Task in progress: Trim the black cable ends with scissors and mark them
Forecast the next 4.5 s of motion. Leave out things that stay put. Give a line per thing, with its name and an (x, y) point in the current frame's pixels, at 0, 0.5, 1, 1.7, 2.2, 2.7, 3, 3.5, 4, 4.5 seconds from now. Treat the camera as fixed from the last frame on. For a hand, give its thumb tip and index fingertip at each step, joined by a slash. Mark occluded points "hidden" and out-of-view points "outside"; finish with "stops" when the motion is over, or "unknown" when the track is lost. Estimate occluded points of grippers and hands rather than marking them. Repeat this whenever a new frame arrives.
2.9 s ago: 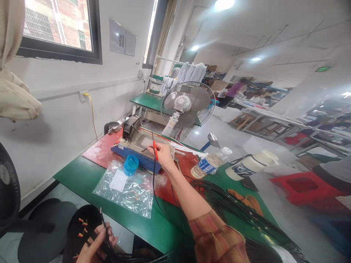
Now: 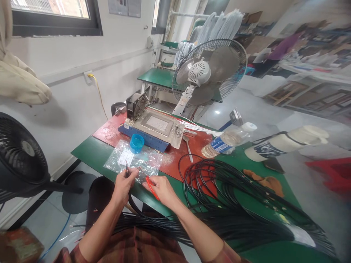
red-handled scissors: (150, 186) (149, 177) (147, 180) (147, 182) (147, 183) (148, 185) (148, 183) (147, 181) (147, 183) (148, 184)
bundle of black cables: (214, 223) (217, 227) (216, 229) (215, 230) (215, 230) (215, 229) (215, 229) (214, 230) (215, 231) (217, 230)
single black cable: (137, 210) (134, 211) (133, 214) stops
left hand: (138, 170)/(138, 173) (139, 179)/(139, 179) (136, 179)/(138, 185) (136, 180)/(137, 188) (136, 180)/(138, 187) (137, 182)/(138, 189) (136, 181)/(138, 187) (135, 181)/(136, 188) (137, 184)/(137, 190) (138, 185)/(139, 189)
right hand: (145, 183)/(157, 191) (142, 171)/(143, 180) (140, 175)/(140, 186) (138, 177)/(139, 187) (140, 175)/(141, 187) (138, 178)/(141, 187) (139, 178)/(141, 186) (139, 176)/(141, 185) (138, 177)/(141, 186) (139, 180)/(142, 187)

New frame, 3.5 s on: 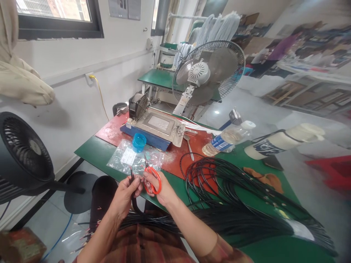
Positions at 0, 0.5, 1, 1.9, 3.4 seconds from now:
red-handled scissors: (151, 178) (151, 179) (152, 180) (136, 194) (150, 139)
bundle of black cables: (217, 221) (217, 223) (219, 222) (213, 218) (231, 200)
single black cable: (137, 210) (137, 210) (138, 209) (135, 214) (168, 170)
left hand: (140, 178)/(140, 184) (142, 180)/(141, 186) (142, 181)/(143, 186) (130, 176)/(133, 177) (116, 193)/(120, 194)
right hand: (143, 173)/(145, 182) (142, 174)/(145, 183) (144, 176)/(146, 183) (135, 194)/(134, 192) (146, 138)/(147, 142)

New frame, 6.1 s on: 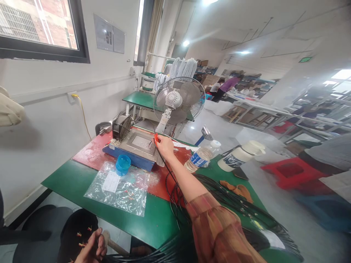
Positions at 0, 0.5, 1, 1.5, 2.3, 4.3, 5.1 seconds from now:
red-handled scissors: (156, 138) (157, 138) (155, 141) (153, 142) (154, 147) hidden (138, 219)
bundle of black cables: hidden (244, 223) (247, 225) (245, 223) (233, 220) (195, 255) (204, 247)
right hand: (155, 139)/(155, 143) (155, 139)/(155, 143) (154, 140)/(153, 143) (152, 141)/(154, 146) (149, 146)/(146, 146) unknown

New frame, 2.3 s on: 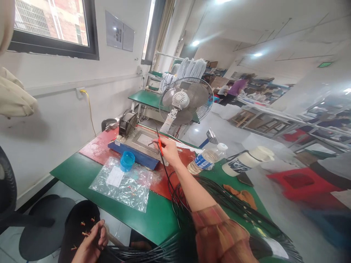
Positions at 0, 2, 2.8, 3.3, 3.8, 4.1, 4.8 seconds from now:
red-handled scissors: (160, 145) hidden (141, 213) (144, 209) (141, 200) (140, 207) (140, 202)
bundle of black cables: (236, 223) (197, 252) (206, 245) (208, 247) (209, 250) (207, 250) (211, 253)
single black cable: hidden hidden (127, 242) (130, 239) (127, 244) (128, 251) (128, 246)
left hand: (98, 224)/(104, 222) (112, 210)/(113, 207) (128, 195)/(127, 199) (131, 194)/(131, 195) (131, 201)/(130, 203) (131, 202)/(129, 210) (130, 201)/(128, 214)

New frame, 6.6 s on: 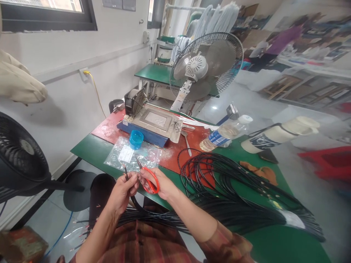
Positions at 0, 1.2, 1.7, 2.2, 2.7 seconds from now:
red-handled scissors: (148, 178) (147, 178) (136, 188) (153, 139) (145, 135)
bundle of black cables: (217, 216) (213, 216) (208, 211) (215, 204) (216, 199)
single black cable: (138, 207) (136, 208) (135, 208) (166, 178) (160, 169)
left hand: (138, 174)/(138, 183) (135, 173)/(136, 179) (131, 171)/(132, 172) (120, 175)/(127, 174) (114, 186)/(119, 186)
right hand: (140, 169)/(142, 182) (139, 171)/(140, 182) (135, 187)/(130, 185) (145, 139)/(145, 139) (141, 136)/(142, 139)

